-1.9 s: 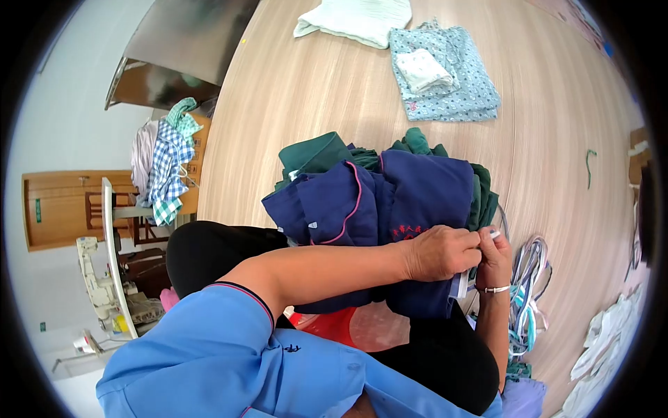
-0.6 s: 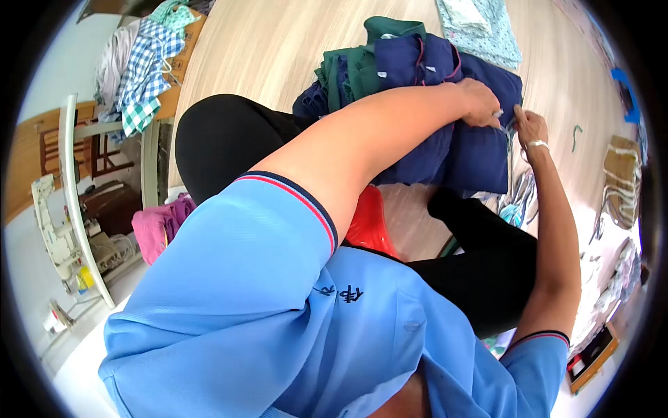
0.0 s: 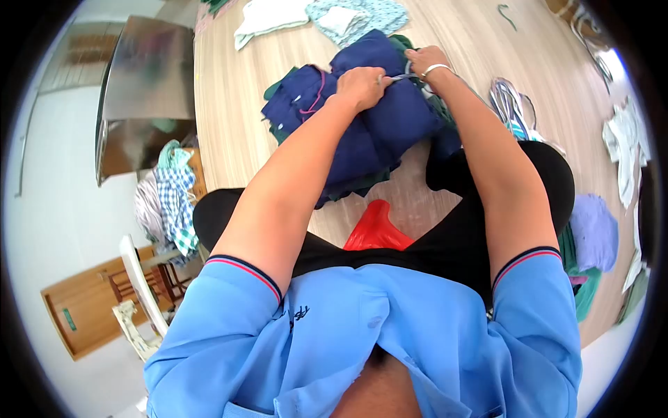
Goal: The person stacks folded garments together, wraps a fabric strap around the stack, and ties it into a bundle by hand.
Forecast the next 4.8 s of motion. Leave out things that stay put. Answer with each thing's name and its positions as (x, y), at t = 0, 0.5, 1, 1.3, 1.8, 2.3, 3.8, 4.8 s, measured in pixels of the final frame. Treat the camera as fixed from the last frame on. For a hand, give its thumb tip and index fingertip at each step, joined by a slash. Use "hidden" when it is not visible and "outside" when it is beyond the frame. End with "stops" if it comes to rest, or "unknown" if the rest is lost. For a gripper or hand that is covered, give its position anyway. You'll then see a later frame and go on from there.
grey-white fabric strap: (401, 77) (398, 77) (396, 77) (393, 75) (396, 62) (384, 79) (353, 99) (260, 194)
left hand: (387, 77)/(375, 81) (388, 80)/(376, 84) (388, 79)/(377, 84) (385, 77)/(376, 82) (387, 84)/(384, 84) (376, 83)/(368, 87) (332, 116)/(328, 114) (223, 164)/(226, 166)
right hand: (396, 54)/(409, 59) (398, 48)/(409, 58) (392, 52)/(403, 64) (394, 52)/(403, 60) (422, 48)/(417, 49) (414, 49)/(416, 60) (382, 35)/(396, 29) (350, 128)/(348, 145)

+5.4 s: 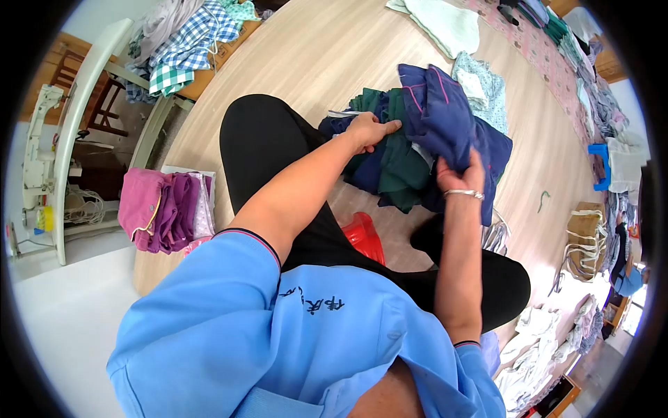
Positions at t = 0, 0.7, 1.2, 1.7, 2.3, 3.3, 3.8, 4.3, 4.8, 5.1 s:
stack of folded navy and green garments: (488, 167) (488, 167) (488, 167) (488, 167) (488, 167) (488, 167) (488, 167) (488, 178) (459, 168) (453, 159)
folded navy tops with pink piping: (438, 115) (485, 171) (484, 167) (483, 171) (481, 170) (480, 172) (482, 173) (475, 165) (443, 149) (439, 144)
stack of folded dark green uniforms: (388, 148) (388, 148) (412, 139) (404, 139) (410, 144) (404, 130) stops
grey-white fabric strap: (342, 114) (345, 116) (479, 195) stops
left hand: (402, 124)/(377, 129) (396, 135)/(374, 120) (441, 137)/(396, 97) (391, 125)/(372, 113) (410, 126)/(374, 105) (480, 165)/(462, 153) (492, 168)/(460, 145) (488, 174)/(458, 136) (466, 142)/(453, 134) (483, 146)/(461, 133)
right hand: (478, 132)/(473, 127) (484, 192)/(481, 193) (484, 158)/(513, 149) (480, 165)/(505, 150) (485, 162)/(504, 150) (510, 186)/(514, 190) (514, 188)/(511, 193) (480, 196)/(478, 202) (481, 189)/(467, 193) (476, 185)/(463, 187)

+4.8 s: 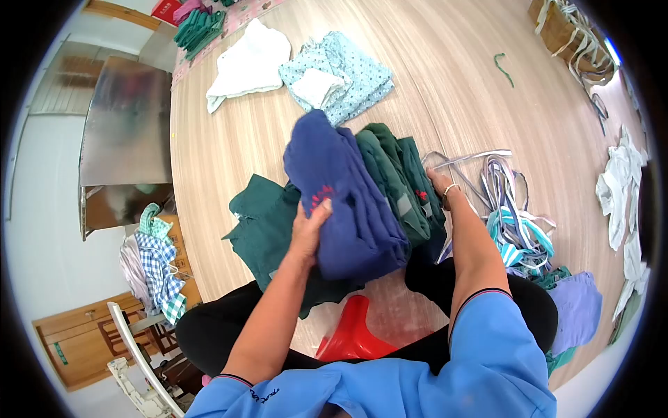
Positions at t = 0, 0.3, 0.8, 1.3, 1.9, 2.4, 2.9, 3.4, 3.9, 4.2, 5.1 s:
stack of folded navy and green garments: (365, 199) (353, 197) (370, 175) (330, 181) (277, 257) (192, 298) (208, 271) (275, 239) (239, 237) (251, 245) (210, 268)
folded navy tops with pink piping: (339, 193) (328, 194) (334, 176) (219, 210) (254, 259) (146, 311) (163, 259) (253, 233) (193, 242) (200, 251) (149, 284)
left hand: (318, 198)/(317, 188) (327, 189)/(317, 181) (312, 171)/(309, 164) (141, 198)/(213, 159) (232, 273)/(208, 233) (114, 322)/(139, 298) (130, 278)/(137, 245) (245, 264)/(217, 223) (180, 254)/(159, 215) (181, 269)/(169, 236) (145, 283)/(153, 256)
right hand: (426, 163)/(421, 178) (420, 161)/(414, 175) (443, 149)/(432, 160) (446, 99)/(412, 106) (320, 229)/(309, 238) (264, 230)/(257, 239) (268, 218)/(254, 232) (319, 208)/(304, 221) (335, 236)/(316, 207) (312, 218)/(327, 226) (268, 219)/(288, 219)

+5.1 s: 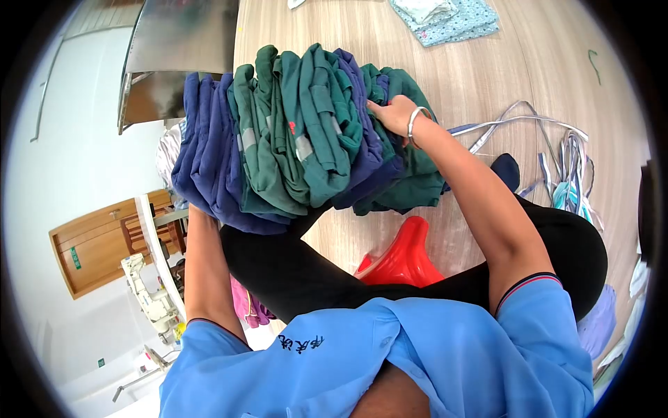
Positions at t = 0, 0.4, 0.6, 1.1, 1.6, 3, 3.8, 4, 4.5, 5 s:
stack of folded navy and green garments: (287, 138) (275, 136) (263, 144) (247, 151) (373, 134) (353, 156) stops
folded navy tops with pink piping: (204, 146) (197, 147) (182, 161) (147, 181) (354, 135) (337, 155) stops
grey-white fabric strap: (488, 124) (488, 124) (488, 124) (488, 124) (488, 124) (465, 127) (435, 114) (310, 79) (359, 116) (360, 95)
left hand: (203, 139)/(218, 114) (196, 133)/(213, 108) (176, 153)/(193, 121) (113, 189)/(106, 87) (377, 136)/(324, 67) (439, 152)/(428, 140) (384, 110)/(394, 104) (324, 88)/(317, 67) (323, 155)/(319, 157) (308, 158)/(313, 157)
right hand: (369, 100)/(383, 110) (361, 86)/(352, 108) (343, 85)/(338, 101) (405, 71)/(384, 81) (425, 139)/(422, 142) (469, 115)/(467, 131) (412, 56)/(411, 95) (340, 122)/(380, 135) (364, 131)/(388, 128) (366, 119)/(393, 117)

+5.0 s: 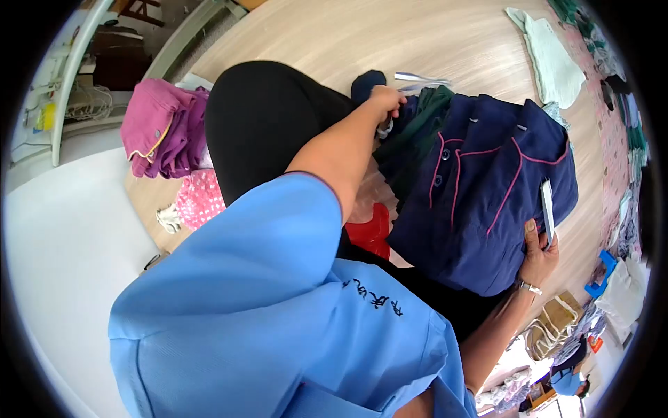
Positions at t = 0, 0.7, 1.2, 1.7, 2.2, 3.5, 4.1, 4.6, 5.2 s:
stack of folded navy and green garments: (480, 188) (480, 188) (495, 189) (491, 195) (489, 189) (490, 200) (507, 181) (485, 180) (493, 194)
folded navy tops with pink piping: (496, 191) (496, 191) (515, 191) (513, 197) (504, 190) (501, 200) (519, 181) (493, 182) (501, 206)
grey-white fabric strap: (548, 214) (510, 397) (504, 403) (427, 369) (403, 297) (358, 259) (418, 207) (407, 229) (428, 414)
left hand: (393, 90)/(398, 96) (441, 237)/(431, 230) (467, 217)/(458, 217) (438, 144)/(451, 216) (457, 136)/(473, 190) (468, 177)/(469, 192) (443, 185)/(452, 195) (462, 170)/(447, 170) (469, 141)/(445, 123)
right hand: (529, 214)/(535, 235) (532, 256)/(535, 232) (500, 279)/(538, 239) (517, 296)/(542, 257) (483, 274)/(530, 238) (479, 287)/(515, 250) (533, 253)/(573, 221) (527, 235)/(520, 216) (505, 263)/(512, 243)

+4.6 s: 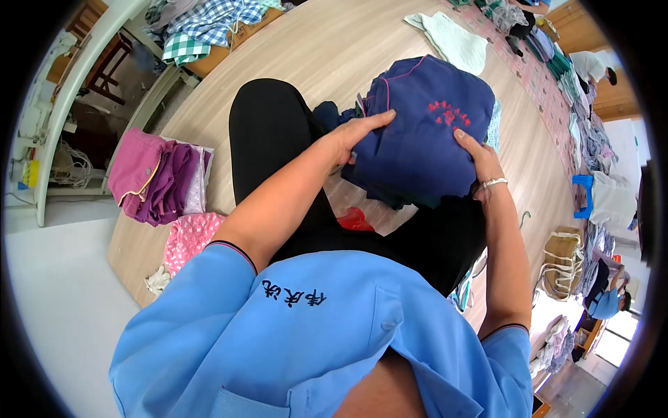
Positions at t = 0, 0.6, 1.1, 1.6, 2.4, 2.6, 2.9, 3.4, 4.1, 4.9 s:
stack of folded navy and green garments: (423, 131) (434, 137) (428, 137) (421, 146) stops
folded navy tops with pink piping: (426, 123) (441, 134) (440, 135) (437, 142) stops
grey-white fabric strap: (360, 107) (351, 133) (386, 113) (487, 157) (506, 164) (496, 131) (510, 121) (509, 130) (491, 131) (464, 177)
left hand: (393, 109)/(388, 128) (388, 86)/(371, 88) (381, 136)/(378, 109) (486, 146)/(483, 147) (488, 152)/(491, 154) (491, 150)/(494, 153) (487, 150)/(492, 147) (482, 142)/(483, 141) (497, 146)/(496, 145) (493, 170)/(496, 167)
right hand: (459, 124)/(456, 132) (460, 159)/(461, 151) (465, 171)/(475, 160) (533, 197)/(532, 189) (545, 175)/(540, 179) (518, 134)/(510, 145) (516, 127)/(502, 135) (495, 144)/(493, 139) (505, 157)/(500, 161) (470, 154)/(469, 147)

